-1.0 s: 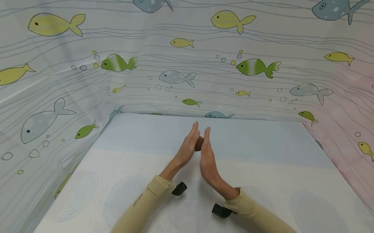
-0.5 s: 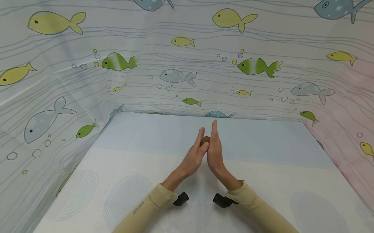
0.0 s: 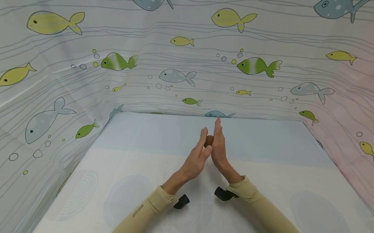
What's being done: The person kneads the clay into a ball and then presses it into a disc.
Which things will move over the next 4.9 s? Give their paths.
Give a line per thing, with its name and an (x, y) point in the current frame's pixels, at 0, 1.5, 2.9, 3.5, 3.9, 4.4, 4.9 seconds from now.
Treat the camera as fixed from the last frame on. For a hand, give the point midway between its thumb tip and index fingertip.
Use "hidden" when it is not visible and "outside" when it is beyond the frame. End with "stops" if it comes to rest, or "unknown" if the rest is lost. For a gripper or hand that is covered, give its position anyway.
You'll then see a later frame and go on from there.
brown clay ball: (209, 142) (197, 143) (204, 142) (204, 140) (201, 143) stops
left hand: (205, 137) (193, 118) (201, 132) (202, 128) (197, 123) (195, 123) (195, 127)
right hand: (215, 122) (198, 140) (208, 124) (207, 128) (203, 130) stops

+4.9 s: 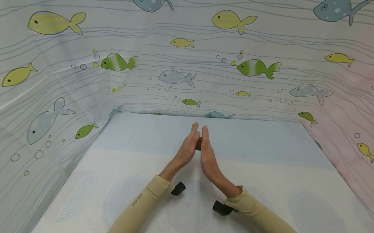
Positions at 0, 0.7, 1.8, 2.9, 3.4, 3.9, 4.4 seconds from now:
left hand: (195, 128) (201, 135) (201, 131) (192, 122) (190, 125) (194, 130) (199, 135)
right hand: (201, 132) (209, 122) (208, 128) (198, 136) (198, 135) (201, 131) (207, 125)

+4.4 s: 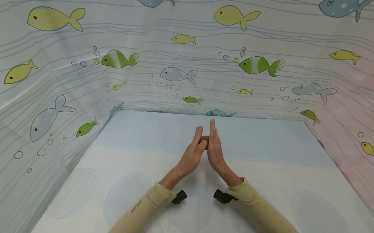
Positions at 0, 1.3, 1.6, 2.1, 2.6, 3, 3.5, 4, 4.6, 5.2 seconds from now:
left hand: (200, 134) (200, 121) (198, 118) (194, 120) (197, 127) (200, 132) (206, 136) (203, 126) (195, 118) (194, 123)
right hand: (209, 124) (202, 133) (202, 135) (200, 137) (204, 130) (207, 126) (215, 122) (204, 131) (200, 134) (203, 132)

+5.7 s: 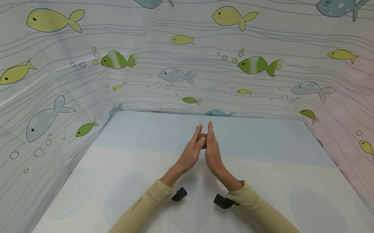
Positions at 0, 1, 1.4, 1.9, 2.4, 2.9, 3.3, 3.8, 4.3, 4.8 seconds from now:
brown clay ball: (203, 140) (204, 140) (198, 142) (195, 142) (195, 142) (198, 142) (201, 142) (207, 138) (203, 138) (199, 141)
left hand: (199, 132) (202, 130) (196, 122) (192, 120) (191, 123) (195, 127) (197, 130) (201, 132) (200, 126) (197, 120)
right hand: (207, 127) (202, 131) (199, 134) (197, 137) (198, 137) (202, 131) (205, 127) (214, 118) (200, 129) (201, 131)

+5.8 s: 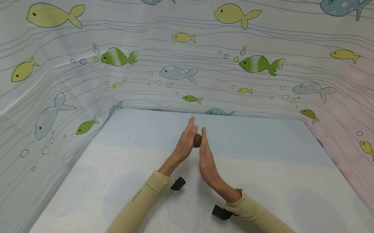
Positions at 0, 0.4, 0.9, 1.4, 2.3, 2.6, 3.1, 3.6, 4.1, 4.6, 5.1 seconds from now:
brown clay ball: (197, 140) (201, 140) (205, 139) (209, 137) (201, 140) (201, 139) (199, 139) (201, 140) (205, 139) (206, 140) (199, 139)
left hand: (191, 121) (197, 128) (200, 130) (203, 131) (196, 120) (195, 120) (193, 123) (196, 129) (198, 131) (200, 129) (195, 121)
right hand: (199, 135) (204, 129) (211, 120) (216, 118) (204, 131) (202, 134) (202, 133) (205, 129) (207, 124) (207, 129) (199, 134)

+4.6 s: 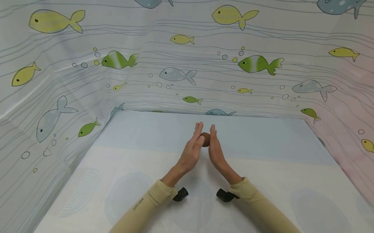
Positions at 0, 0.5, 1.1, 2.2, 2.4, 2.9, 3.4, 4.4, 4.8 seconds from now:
left hand: (199, 130) (194, 121) (194, 123) (201, 133) (202, 134) (201, 129) (194, 121) (197, 130) (200, 134)
right hand: (207, 129) (198, 134) (201, 134) (212, 122) (215, 122) (203, 134) (201, 138) (205, 130) (209, 125)

